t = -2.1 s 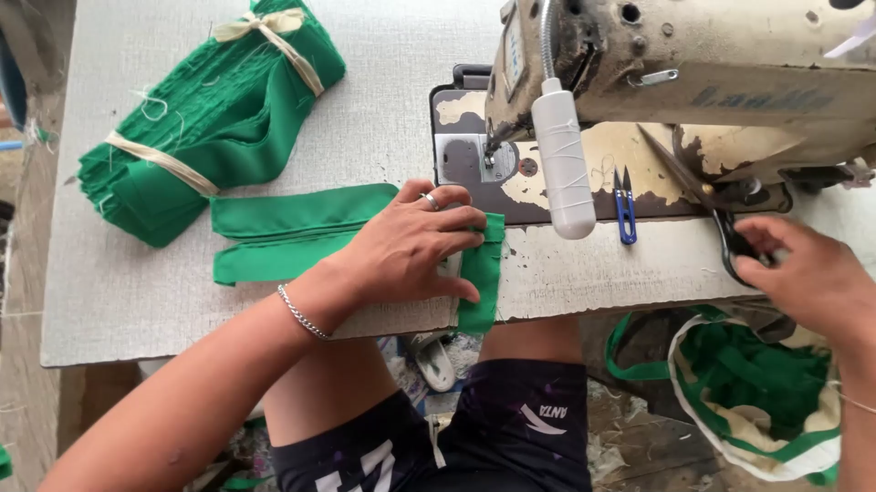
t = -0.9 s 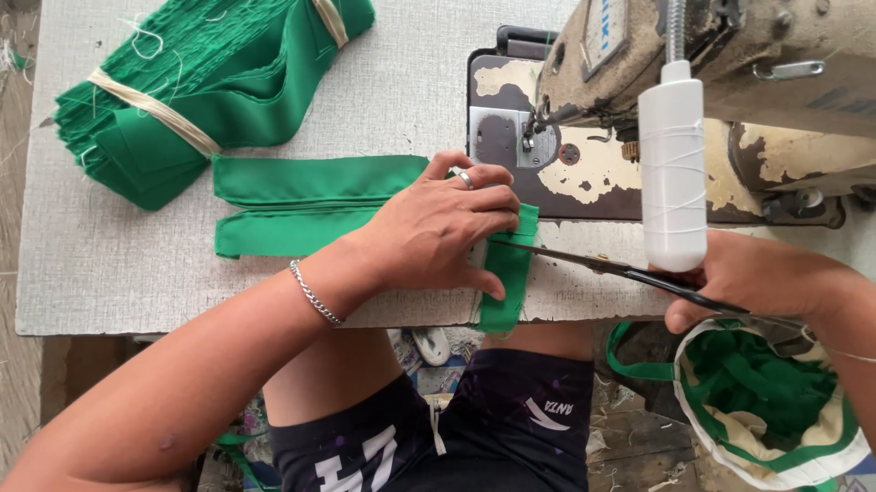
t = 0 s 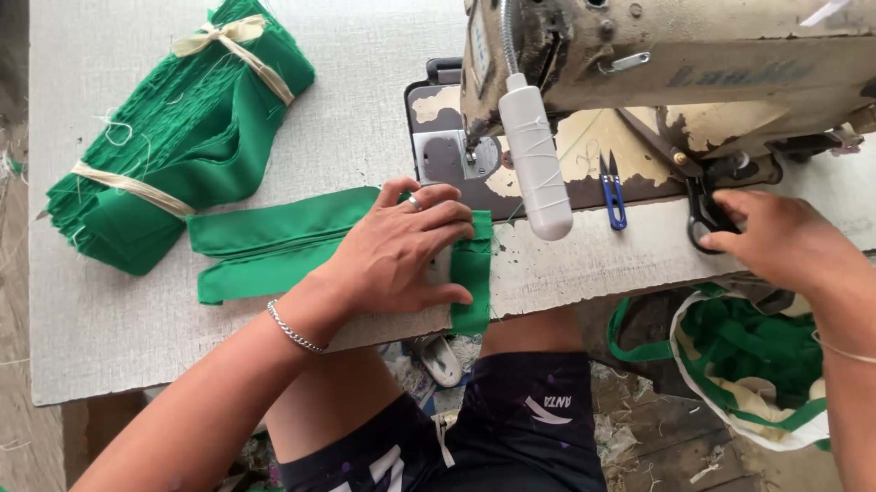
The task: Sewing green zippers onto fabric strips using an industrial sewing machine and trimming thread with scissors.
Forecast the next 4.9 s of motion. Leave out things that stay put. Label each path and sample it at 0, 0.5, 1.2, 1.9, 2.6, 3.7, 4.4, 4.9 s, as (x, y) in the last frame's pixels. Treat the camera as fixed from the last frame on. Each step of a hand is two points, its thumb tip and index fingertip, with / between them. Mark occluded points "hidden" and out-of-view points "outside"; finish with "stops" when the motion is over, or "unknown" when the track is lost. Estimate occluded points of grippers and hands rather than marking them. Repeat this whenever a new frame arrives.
large black-handled scissors: (691, 178) (698, 201) stops
long green fabric strip: (471, 303) (532, 295) (662, 208) stops
left hand: (474, 305)/(465, 235) (478, 281)/(466, 241) (463, 239)/(459, 242) (468, 248)/(448, 253) (470, 247)/(457, 238) (462, 252)/(456, 249) (460, 265)/(458, 251) (459, 268)/(452, 252)
right hand: (699, 239)/(720, 194) (574, 263)/(575, 258) (484, 238)/(482, 235) (489, 224)/(486, 224) (479, 188)/(479, 191) (490, 206)/(488, 211) (490, 219)/(480, 208) (479, 222)/(469, 214)

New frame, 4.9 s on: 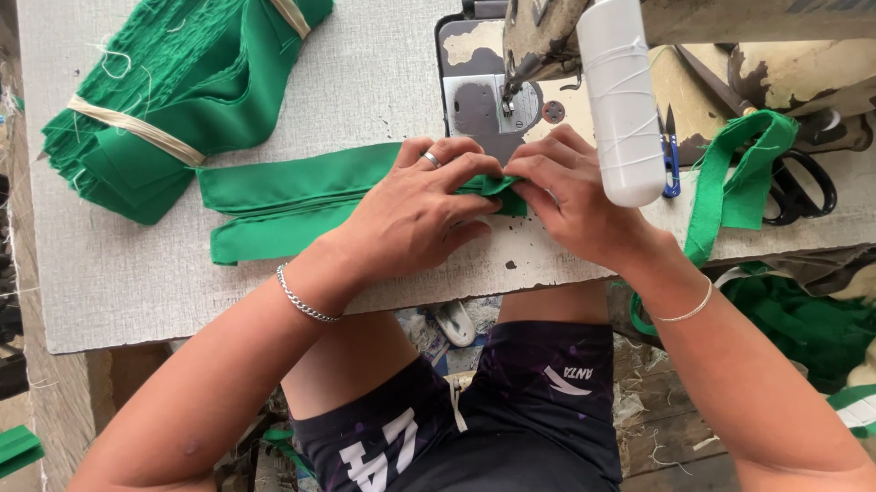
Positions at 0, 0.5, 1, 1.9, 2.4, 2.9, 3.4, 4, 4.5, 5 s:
left hand: (490, 233)/(483, 215) (488, 233)/(490, 212) (487, 231)/(489, 213) (496, 207)/(491, 205) (493, 189)/(482, 212) (496, 200)/(478, 212) (475, 187)/(486, 202) (496, 182)/(490, 202) (503, 187)/(500, 199) (508, 190)/(499, 199)
right hand: (513, 182)/(503, 173) (527, 169)/(515, 166) (528, 176)/(512, 172) (516, 219)/(517, 203) (515, 221)/(521, 203) (520, 198)/(525, 202) (521, 192)/(530, 202) (520, 191)/(522, 191) (522, 184)/(518, 185) (524, 238)/(514, 197)

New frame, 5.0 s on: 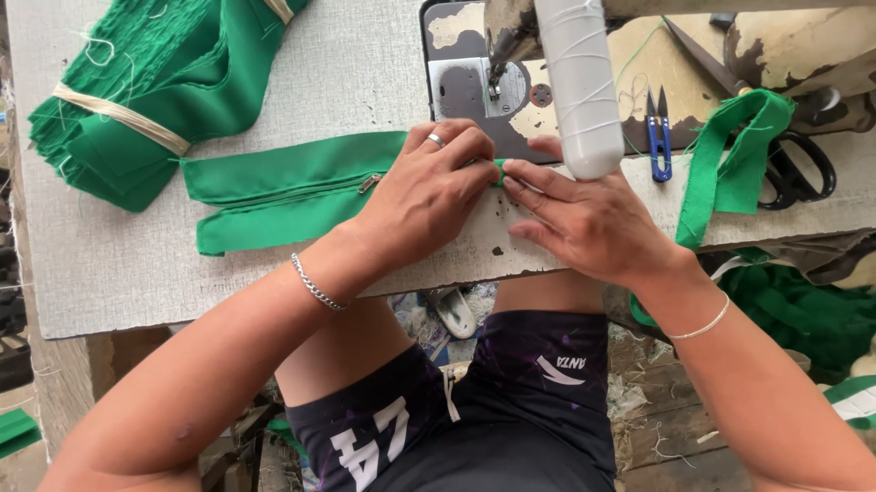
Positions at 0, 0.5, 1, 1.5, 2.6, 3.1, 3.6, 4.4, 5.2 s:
green zipper panel: (322, 187) (319, 122) (320, 118) (321, 114) (319, 113) (314, 110) (324, 110) (322, 108) (330, 196)
blue thread snips: (658, 137) (658, 137) (658, 137) (658, 137) (658, 137) (658, 137) (658, 137) (658, 137) (640, 118)
left hand: (494, 175)/(485, 184) (480, 115)/(474, 124) (479, 97)/(473, 109) (483, 99)/(478, 109) (479, 105)/(482, 112) (478, 98)/(480, 102) (487, 92)/(485, 103) (481, 94)/(493, 87) (336, 80)/(335, 97)
right hand: (511, 223)/(500, 182) (504, 185)/(504, 114) (511, 166)/(506, 102) (509, 170)/(504, 101) (511, 148)/(505, 101) (505, 144)/(499, 86) (559, 126)/(551, 137) unknown

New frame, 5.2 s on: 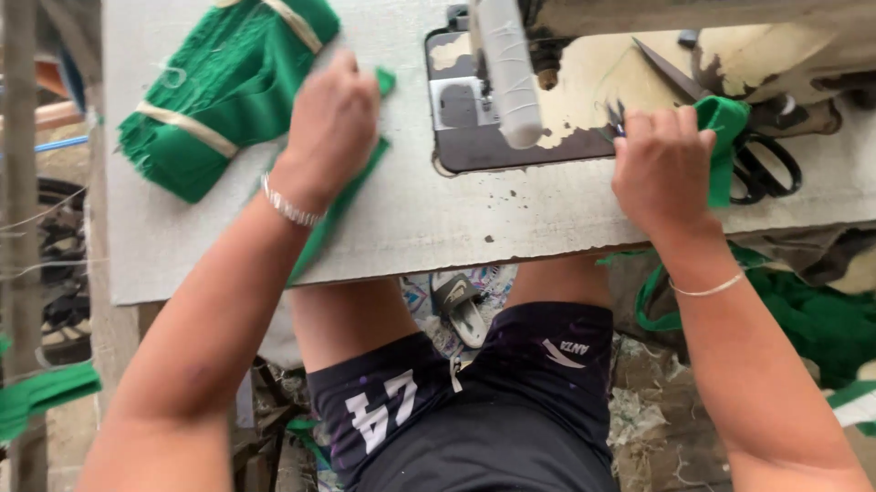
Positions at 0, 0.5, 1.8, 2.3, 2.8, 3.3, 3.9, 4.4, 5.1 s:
green zipper panel: (349, 191) (402, 255) (409, 250) (448, 280) (472, 294) (486, 342) (459, 334) (462, 323) (460, 312)
blue thread snips: (617, 123) hidden (584, 146) stops
left hand: (357, 95)/(356, 109) (388, 212)/(393, 188) (394, 238)/(384, 202) (445, 281)/(427, 239) (428, 268)/(428, 265) (476, 325)/(456, 299) (423, 276)/(424, 273) (465, 292)/(443, 255) (430, 273)/(439, 269)
right hand: (620, 145)/(636, 130) (458, 178)/(469, 156) (515, 179)/(523, 163) (452, 283)/(440, 281) (458, 287)/(459, 280) (474, 289)/(491, 331) (459, 303)/(474, 328) (478, 268)/(473, 265) (470, 285)/(464, 253)

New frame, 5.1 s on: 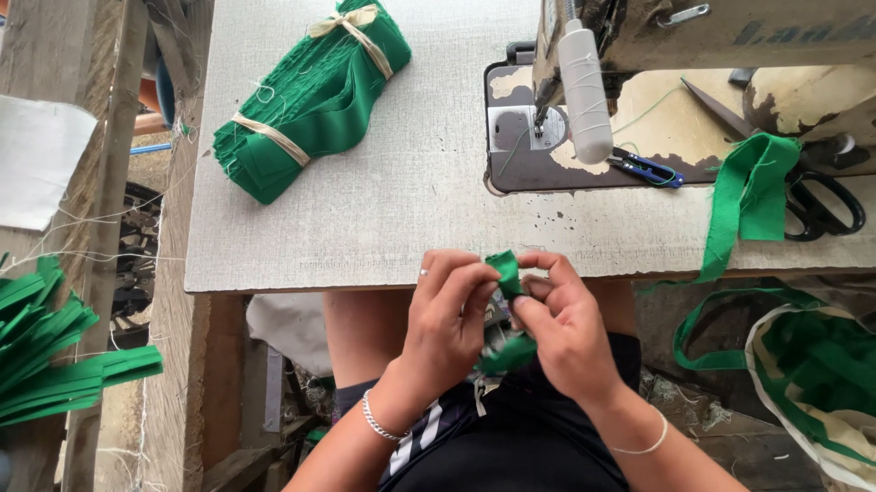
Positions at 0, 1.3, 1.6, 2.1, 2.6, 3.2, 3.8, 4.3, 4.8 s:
green zipper panel: (509, 321) (498, 313) (490, 310) (502, 297) (520, 301) (508, 303) (504, 361) (486, 314) (506, 301)
left hand: (486, 279)/(494, 277) (484, 300)/(506, 302) (481, 284)/(466, 295) (513, 303)/(505, 302) (502, 322)/(518, 313) (484, 308)/(497, 291) (469, 304)/(477, 296) (478, 276)/(472, 267) (504, 315)/(509, 284)
right hand: (518, 298)/(514, 266) (505, 319)/(500, 315) (509, 327)/(498, 333) (519, 300)/(516, 305) (519, 315)/(516, 323) (507, 303)/(506, 304) (505, 308)/(505, 318) (502, 317)/(496, 328) (521, 295)/(518, 310)

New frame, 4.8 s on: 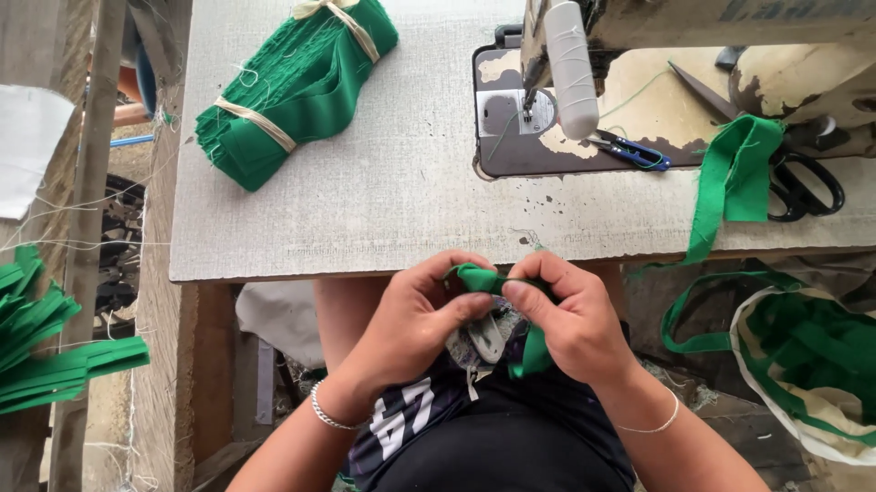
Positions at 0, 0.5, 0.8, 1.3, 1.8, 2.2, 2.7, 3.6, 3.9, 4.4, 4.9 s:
green zipper panel: (495, 284) (503, 288) (510, 323) (515, 338) (520, 320) (514, 311) (516, 318) (529, 345) (526, 347) (517, 364) (518, 344)
left hand: (494, 297)/(499, 266) (482, 282)/(477, 258) (502, 306)/(498, 274) (488, 302)/(489, 292) (490, 323)/(477, 306) (496, 349)/(484, 312) (489, 298)/(483, 305) (483, 275)/(491, 267) (504, 297)/(506, 267) (475, 301)/(483, 271) (491, 298)/(472, 241)
right hand: (511, 278)/(508, 292) (495, 288)/(492, 279) (497, 286)/(492, 294) (485, 314)/(493, 306) (498, 317)/(522, 328) (497, 313)/(496, 296) (501, 313)/(498, 294) (508, 289)/(495, 309) (500, 291)/(495, 304) (501, 316)/(489, 331) (500, 277)/(490, 290)

